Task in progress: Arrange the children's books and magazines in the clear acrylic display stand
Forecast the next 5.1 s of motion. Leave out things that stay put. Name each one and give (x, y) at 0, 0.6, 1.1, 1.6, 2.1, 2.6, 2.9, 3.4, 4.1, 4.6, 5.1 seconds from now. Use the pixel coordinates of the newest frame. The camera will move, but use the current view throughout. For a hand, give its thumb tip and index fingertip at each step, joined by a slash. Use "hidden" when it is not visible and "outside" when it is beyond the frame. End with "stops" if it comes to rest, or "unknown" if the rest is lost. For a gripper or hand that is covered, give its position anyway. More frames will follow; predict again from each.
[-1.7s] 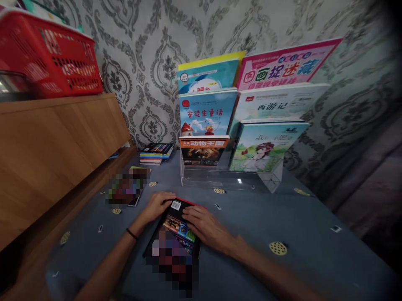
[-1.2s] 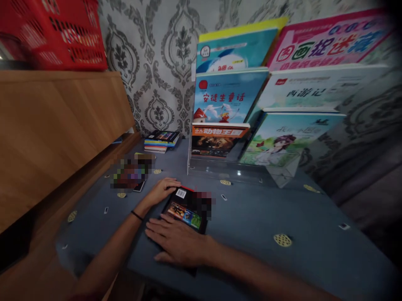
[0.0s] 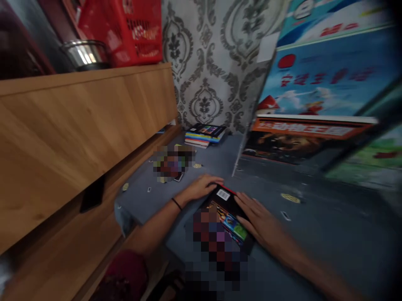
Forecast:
red folk culture magazine with mask cover: (220, 226) (218, 224) (218, 223) (224, 223) (250, 198) (233, 215) (234, 214) (229, 212) (235, 215) stops
left hand: (217, 186)/(225, 182) (216, 186)/(225, 183) (215, 185)/(223, 183) (208, 187)/(223, 191) (214, 179)/(214, 181) (214, 193)/(212, 192) (214, 193)/(213, 191) (216, 193)/(213, 191) (236, 196)/(242, 189) (229, 197)/(235, 188) (246, 210)/(256, 201)
right hand: (236, 216)/(230, 197) (227, 288)/(218, 244) (222, 272)/(203, 242) (230, 265)/(214, 251) (313, 201)/(290, 182) (280, 222)/(261, 205) (211, 210)/(207, 194) (238, 200)/(239, 186) (261, 200)/(252, 187) (259, 199)/(252, 188) (264, 200)/(251, 187)

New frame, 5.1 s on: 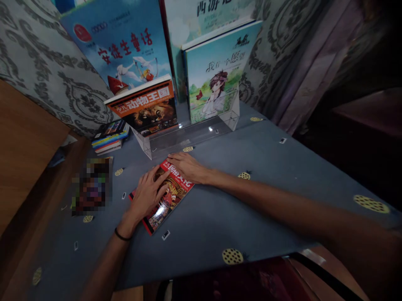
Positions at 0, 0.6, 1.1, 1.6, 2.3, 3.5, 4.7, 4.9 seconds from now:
red folk culture magazine with mask cover: (163, 193) (186, 199) (186, 200) (186, 200) (186, 200) (185, 199) (189, 203) (190, 196)
left hand: (167, 184)/(170, 171) (168, 202)/(170, 198) (164, 200)/(167, 192) (166, 194)/(169, 183) (198, 198)/(202, 183) (170, 201)/(174, 185) (167, 192)/(167, 188) (166, 187)/(166, 183)
right hand: (174, 165)/(165, 161) (164, 175)/(155, 172) (173, 181)/(169, 168) (192, 170)/(179, 159) (194, 170)/(180, 159) (182, 173)/(170, 171) (196, 192)/(190, 170) (197, 184)/(195, 162)

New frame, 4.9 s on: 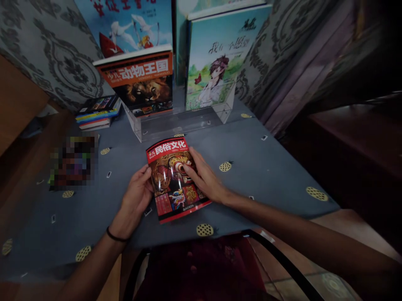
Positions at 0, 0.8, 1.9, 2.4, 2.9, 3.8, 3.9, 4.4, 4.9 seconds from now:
red folk culture magazine with mask cover: (177, 177) (172, 167) (168, 178) (169, 178) (169, 178) (166, 177) stops
left hand: (154, 167)/(155, 164) (152, 154)/(153, 152) (175, 185)/(174, 168) (154, 173)/(155, 163) (157, 173)/(157, 163) (177, 158)/(186, 152) (176, 159)/(187, 153) (175, 170)/(191, 167) (174, 197)/(194, 199)
right hand: (184, 166)/(185, 147) (185, 157)/(174, 149) (184, 166)/(186, 172) (155, 164)/(150, 158) (195, 154)/(183, 146) stops

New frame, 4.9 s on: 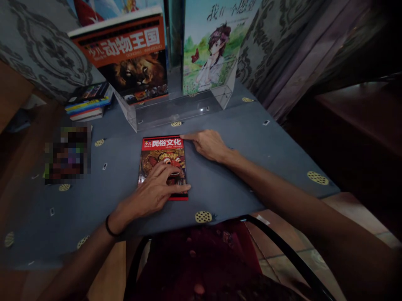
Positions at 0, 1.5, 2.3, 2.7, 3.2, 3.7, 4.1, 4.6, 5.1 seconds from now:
red folk culture magazine with mask cover: (163, 166) (157, 168) (162, 168) (164, 168) (158, 155) (156, 169) (158, 168) (135, 150) (124, 125)
left hand: (172, 186)/(192, 188) (124, 208)/(141, 198) (143, 188)/(143, 177) (149, 167)/(151, 165) (140, 183)/(157, 170) (144, 194)/(158, 188) (144, 191)/(155, 180) (103, 168)/(118, 165) (98, 134)/(108, 132)
right hand: (193, 139)/(183, 135) (162, 225)/(149, 211) (163, 150)/(156, 141) (164, 147)/(156, 140) (200, 101)/(182, 122) (130, 190)/(120, 181) (167, 149)/(159, 154) (164, 150)/(156, 139) (145, 129)/(141, 125)

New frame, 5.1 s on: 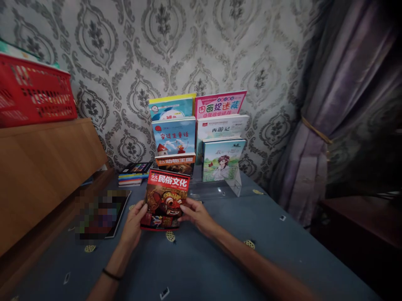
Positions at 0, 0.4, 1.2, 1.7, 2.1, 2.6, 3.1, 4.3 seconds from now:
red folk culture magazine with mask cover: (165, 200) (173, 180) (177, 157) (177, 166) stops
left hand: (151, 203)/(151, 201) (160, 183)/(160, 180) (162, 164)/(163, 164) stops
right hand: (180, 207)/(175, 202) (187, 183)/(184, 181) (190, 160)/(185, 157) (190, 166)/(190, 167) (191, 170)/(192, 167) (197, 170)/(192, 167) (194, 164)/(192, 164) (195, 163)/(192, 166)

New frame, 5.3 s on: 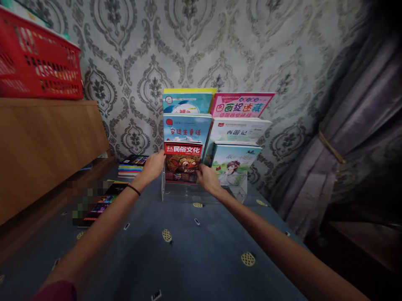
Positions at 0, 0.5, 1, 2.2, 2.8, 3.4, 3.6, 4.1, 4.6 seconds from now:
left hand: (163, 157)/(165, 158) (163, 156)/(165, 158) (163, 156)/(165, 159) (160, 167)/(163, 163) (165, 158)/(165, 162) (166, 157)/(164, 157) stops

